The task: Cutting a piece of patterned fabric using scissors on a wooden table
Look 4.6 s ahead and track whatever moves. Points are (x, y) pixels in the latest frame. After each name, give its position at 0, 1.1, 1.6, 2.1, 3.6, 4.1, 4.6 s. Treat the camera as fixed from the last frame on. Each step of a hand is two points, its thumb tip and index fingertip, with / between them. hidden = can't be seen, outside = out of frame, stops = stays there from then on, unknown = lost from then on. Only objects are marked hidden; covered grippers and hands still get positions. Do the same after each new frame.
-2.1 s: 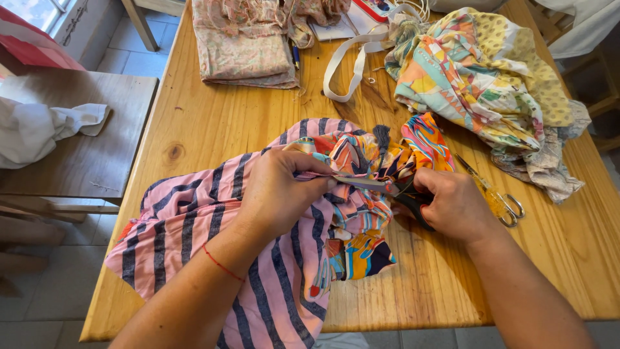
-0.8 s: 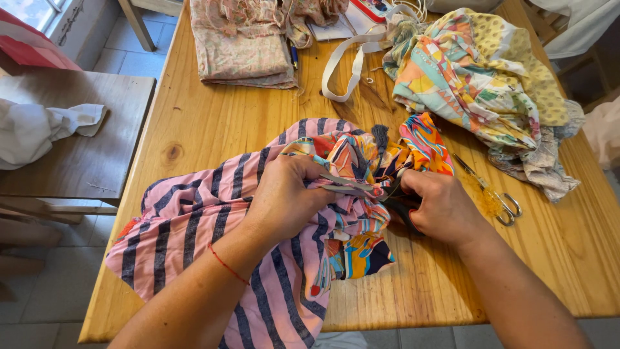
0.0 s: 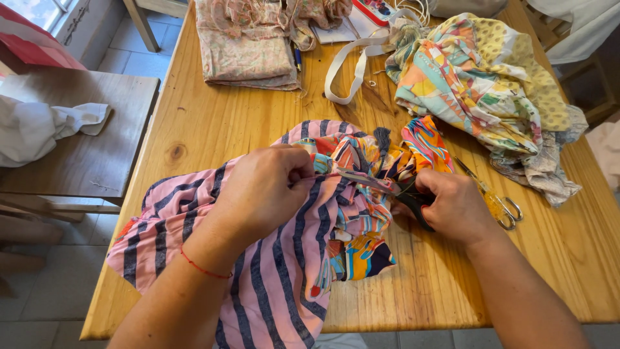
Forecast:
black-handled scissors: (391, 189) (390, 191) (386, 195) (388, 193) (405, 180) (394, 188) (390, 190)
pink and navy striped fabric: (265, 240) (267, 241) (270, 243) (269, 242) (282, 229) (283, 231) (281, 234)
left hand: (303, 185)/(311, 183) (335, 178)/(339, 170) (340, 186)/(342, 177) (330, 182)/(337, 174) (330, 156)/(324, 149) (337, 174)/(338, 161) (342, 181)/(341, 174)
right hand: (406, 204)/(427, 197) (398, 211)/(419, 198) (390, 217)/(414, 200) (394, 214)/(418, 200) (411, 204)/(431, 193) (402, 208)/(425, 198) (405, 207)/(426, 198)

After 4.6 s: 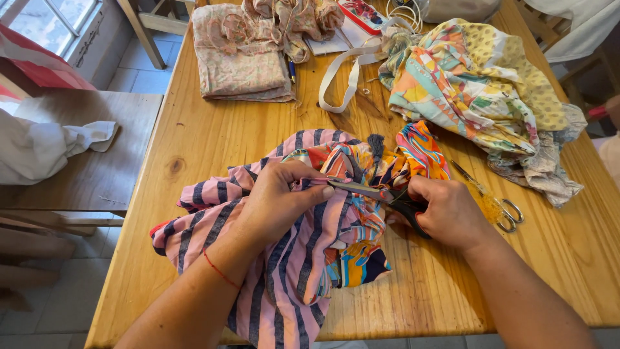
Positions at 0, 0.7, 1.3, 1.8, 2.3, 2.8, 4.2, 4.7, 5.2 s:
pink and navy striped fabric: (273, 243) (276, 248) (273, 249) (273, 249) (273, 252) (271, 253) (272, 267) (275, 259) (276, 256)
left hand: (331, 190)/(331, 182) (339, 197)/(340, 188) (330, 195)/(335, 184) (329, 193)/(334, 184) (334, 201)/(335, 193) (330, 196)/(332, 186) (273, 233)/(265, 215) (267, 226)/(271, 220) (278, 220)/(278, 218)
right hand: (401, 212)/(421, 203) (384, 227)/(408, 204) (386, 224)/(411, 205) (390, 217)/(416, 204) (387, 222)/(409, 204) (386, 222)/(410, 205) (409, 208)/(422, 201) (407, 210)/(423, 201) (413, 210)/(422, 202)

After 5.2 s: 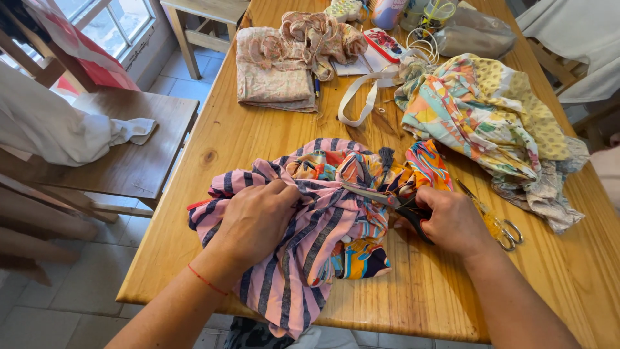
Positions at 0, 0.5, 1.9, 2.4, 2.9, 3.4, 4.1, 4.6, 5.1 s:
black-handled scissors: (392, 202) (392, 204) (404, 198) (403, 198) (401, 201) (395, 205) (392, 205) (390, 207) (386, 206)
pink and navy striped fabric: (288, 240) (289, 240) (295, 220) (294, 217) (296, 219) (298, 227) stops
left hand: (292, 209)/(293, 207) (289, 211)/(289, 210) (311, 174)/(316, 165) (319, 173)/(330, 161) (318, 165)/(333, 163) (336, 184)/(330, 178) (337, 187)/(337, 179) stops
right hand: (416, 219)/(425, 211) (416, 219)/(425, 212) (404, 216)/(430, 208) (402, 215)/(429, 207) (405, 221)/(430, 210) (411, 221)/(425, 214) (405, 223)/(419, 216) (402, 226)/(419, 217) (389, 229)/(411, 215)

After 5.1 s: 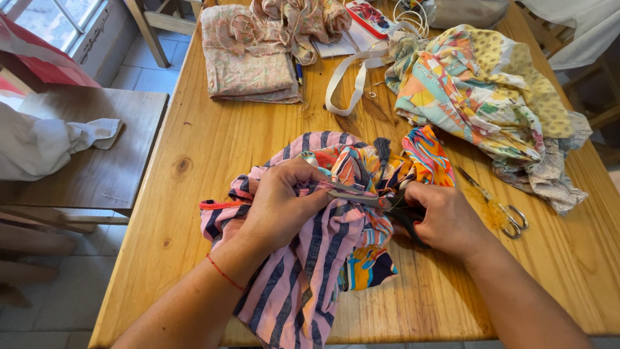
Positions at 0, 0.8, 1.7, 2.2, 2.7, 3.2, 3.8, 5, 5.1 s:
left hand: (331, 193)/(332, 186) (333, 195)/(332, 191) (342, 198)/(341, 193) (334, 192)/(339, 186) (320, 186)/(330, 180) (322, 186)/(331, 189) (340, 196)/(338, 188) (331, 195)/(336, 189) (330, 192)/(334, 185)
right hand: (390, 229)/(412, 212) (391, 226)/(413, 212) (389, 227)/(413, 213) (401, 221)/(421, 212) (404, 216)/(421, 212) (405, 215)/(420, 212) (405, 216)/(416, 213) (399, 224)/(417, 215) (399, 224)/(418, 214)

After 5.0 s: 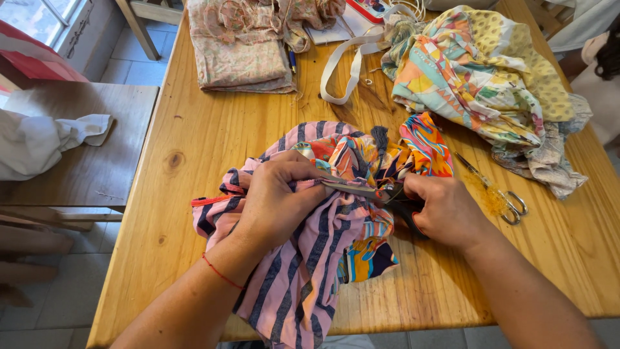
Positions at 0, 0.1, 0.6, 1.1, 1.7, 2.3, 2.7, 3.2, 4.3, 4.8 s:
black-handled scissors: (382, 196) (382, 194) (380, 199) (389, 190) (395, 183) (395, 184) (393, 185) (392, 188) (385, 193) (380, 198)
left hand: (328, 187)/(332, 181) (327, 184)/(330, 176) (333, 194)/(339, 185) (275, 197)/(274, 193) (275, 179)/(277, 179) (287, 187)/(294, 186) (276, 165)/(279, 161) (305, 175)/(304, 170) (334, 185)/(335, 175) (335, 189)/(339, 185)
right hand: (397, 214)/(416, 204) (398, 213)/(417, 203) (399, 216)/(415, 204) (407, 208)/(423, 200) (425, 200)/(428, 190) (407, 203)/(429, 191) (429, 201)/(427, 193) (414, 202)/(427, 194) (400, 212)/(418, 200) (388, 226)/(409, 206)

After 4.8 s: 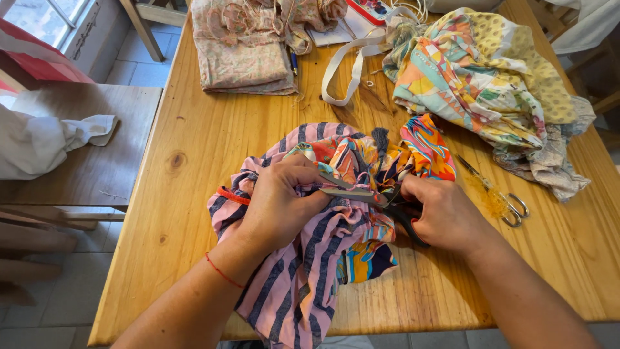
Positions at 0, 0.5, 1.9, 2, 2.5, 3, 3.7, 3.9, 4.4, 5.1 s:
black-handled scissors: (381, 200) (384, 198) (382, 199) (383, 199) (390, 193) stops
left hand: (335, 190)/(339, 186) (330, 191)/(338, 182) (339, 194)/(345, 188) (336, 194)/(344, 186) (303, 202)/(304, 198) (285, 179)/(296, 168) (286, 172)/(293, 147) (282, 169)/(290, 157) (292, 163)/(297, 152) (301, 172)/(305, 166)
right hand: (388, 228)/(409, 208) (403, 216)/(419, 206) (397, 219)/(418, 206) (400, 219)/(419, 205) (408, 209)/(425, 201) stops

